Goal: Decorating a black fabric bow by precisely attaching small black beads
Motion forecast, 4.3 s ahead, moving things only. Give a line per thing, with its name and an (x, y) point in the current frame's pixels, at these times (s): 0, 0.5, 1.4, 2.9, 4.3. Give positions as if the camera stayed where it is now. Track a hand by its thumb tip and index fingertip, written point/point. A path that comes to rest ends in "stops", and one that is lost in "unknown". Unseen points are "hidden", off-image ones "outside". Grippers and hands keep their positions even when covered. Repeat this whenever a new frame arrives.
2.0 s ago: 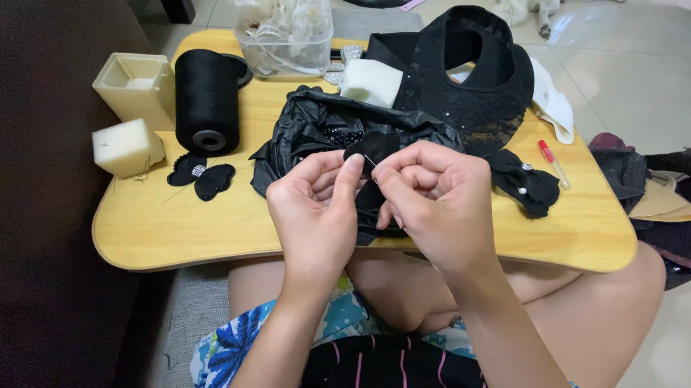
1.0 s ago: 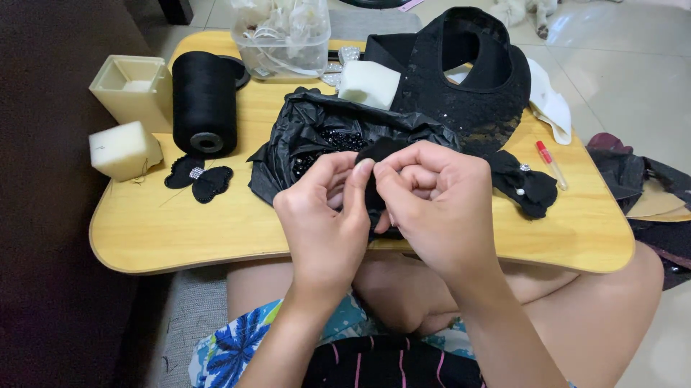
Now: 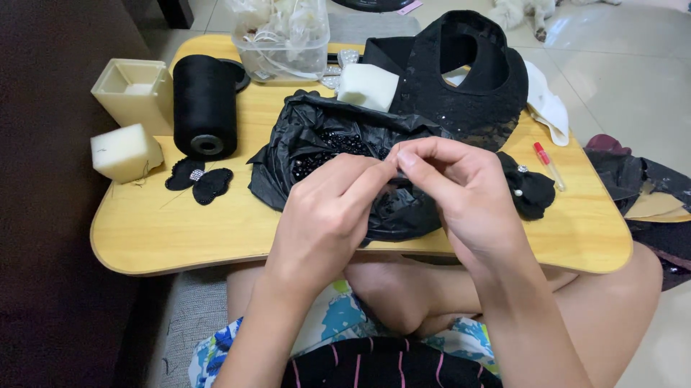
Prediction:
black fabric bow with rhinestone center: (380, 178) (349, 185) (356, 177) (294, 174) (371, 196)
threaded sewing needle: (461, 134) (504, 119) (359, 172) (499, 122) (395, 157)
left hand: (375, 191)/(397, 159) (334, 165)/(338, 155) (348, 171)/(345, 169) (275, 152)/(285, 155) (377, 176)/(380, 173)
right hand: (406, 161)/(394, 159) (518, 118)/(506, 124) (364, 189)/(363, 181) (503, 127)/(483, 129) (404, 156)/(399, 154)

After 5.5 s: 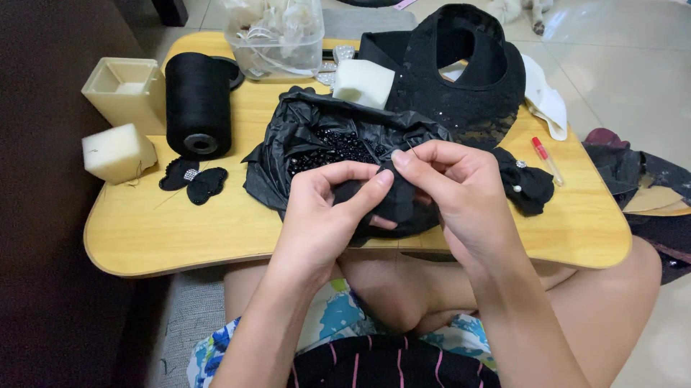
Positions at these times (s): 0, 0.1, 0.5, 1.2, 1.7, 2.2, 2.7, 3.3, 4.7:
black fabric bow with rhinestone center: (378, 198) (379, 198) (283, 172) (281, 165) (294, 167) (362, 196) (368, 198) stops
threaded sewing needle: (392, 160) (387, 162) (495, 123) (500, 126) (502, 128) (393, 158) (387, 164) stops
left hand: (390, 176)/(390, 174) (391, 177)/(391, 177) (275, 148)/(289, 144) (273, 145)/(284, 142) (284, 146)/(293, 139) (356, 173)/(366, 168) (361, 179)/(368, 174) (362, 182)/(369, 175) (368, 184)/(373, 179)
right hand: (392, 155)/(393, 169) (389, 155)/(390, 169) (504, 123)/(491, 135) (507, 127)/(496, 139) (508, 129)/(497, 141) (409, 156)/(400, 152) (397, 166)/(394, 167) (397, 168)/(394, 169) (388, 178)/(391, 176)

